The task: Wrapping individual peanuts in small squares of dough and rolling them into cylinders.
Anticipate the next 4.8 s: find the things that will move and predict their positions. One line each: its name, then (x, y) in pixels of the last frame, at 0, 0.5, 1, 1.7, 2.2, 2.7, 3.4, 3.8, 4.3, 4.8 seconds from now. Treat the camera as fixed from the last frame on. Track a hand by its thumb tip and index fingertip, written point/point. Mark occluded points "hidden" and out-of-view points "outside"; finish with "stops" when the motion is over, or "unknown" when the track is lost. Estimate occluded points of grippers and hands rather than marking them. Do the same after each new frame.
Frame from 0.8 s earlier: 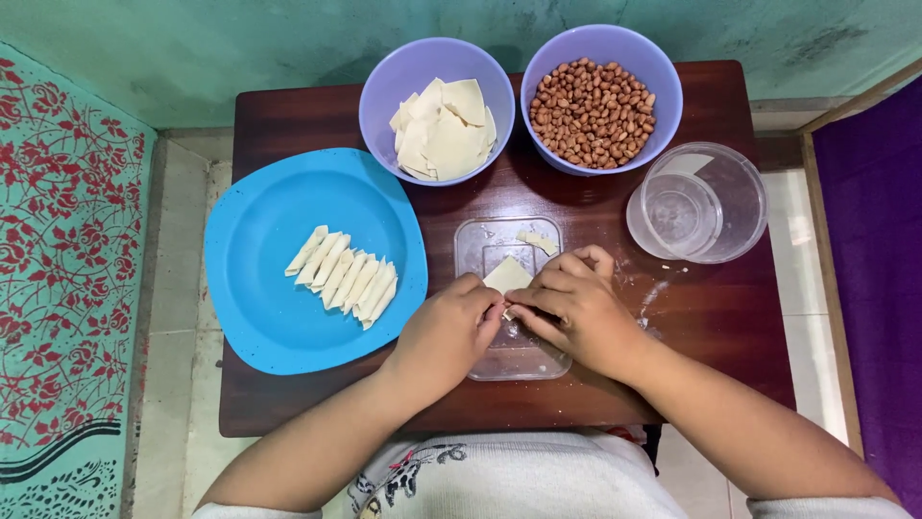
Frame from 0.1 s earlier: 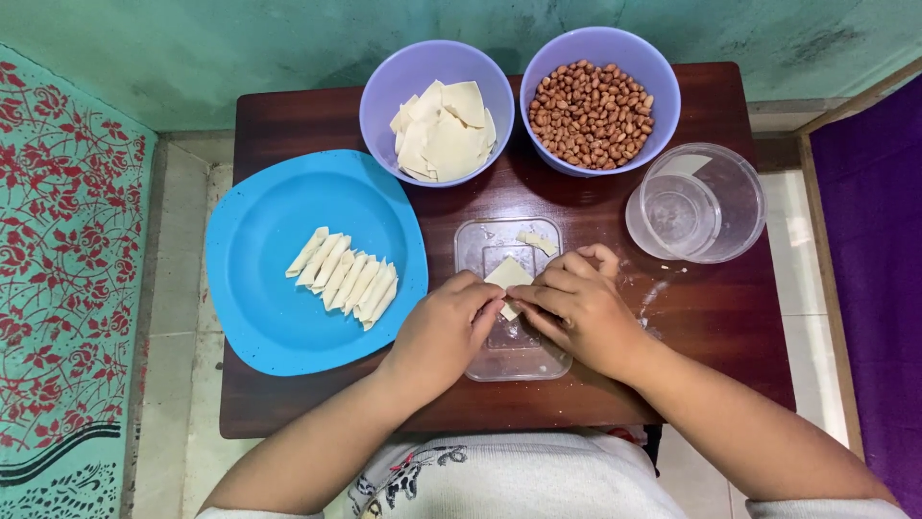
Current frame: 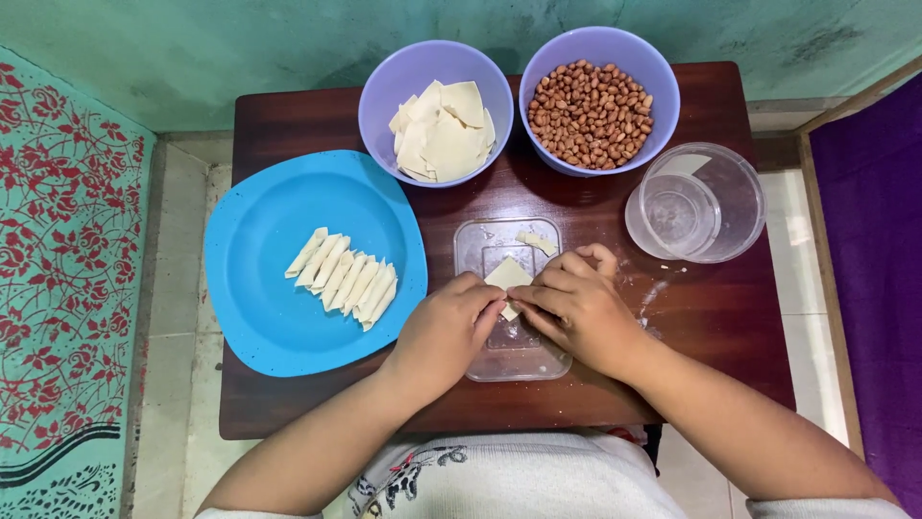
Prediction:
left hand: (499, 305)/(500, 304) (495, 299)/(497, 298) (495, 306)/(510, 302) (501, 299)/(504, 298) (500, 304)/(494, 298) (501, 307)/(499, 298) (504, 302)/(498, 297) (506, 297)/(502, 292) (505, 290)/(498, 281) (500, 296)/(499, 281)
right hand: (518, 305)/(517, 300) (514, 320)/(521, 304) (515, 311)/(523, 305) (522, 297)/(523, 291) (524, 305)/(520, 297) (516, 305)/(519, 296) (514, 304)/(521, 297) (515, 301)/(518, 288) (514, 292)/(517, 285) (516, 298)/(516, 280)

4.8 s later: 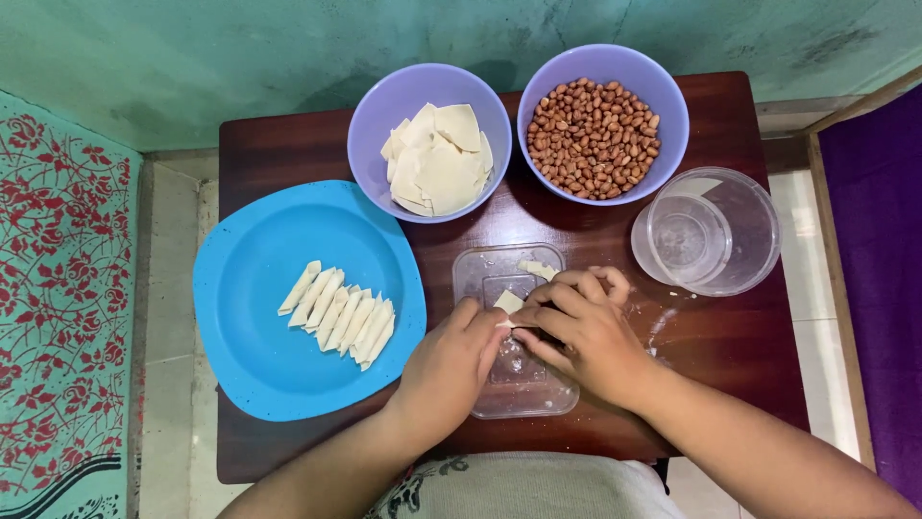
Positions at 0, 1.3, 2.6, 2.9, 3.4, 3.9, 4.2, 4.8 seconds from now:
small square dough wrapper: (507, 311) (509, 311) (524, 318) (525, 320) (524, 324) (521, 323) (515, 325) (514, 326)
right hand: (520, 339)/(519, 321) (520, 332)/(520, 313) (585, 303)/(583, 288) (670, 252)/(705, 259) (639, 278)/(682, 273) (634, 292)/(639, 282) (540, 347)/(525, 318) (524, 347)/(517, 313)

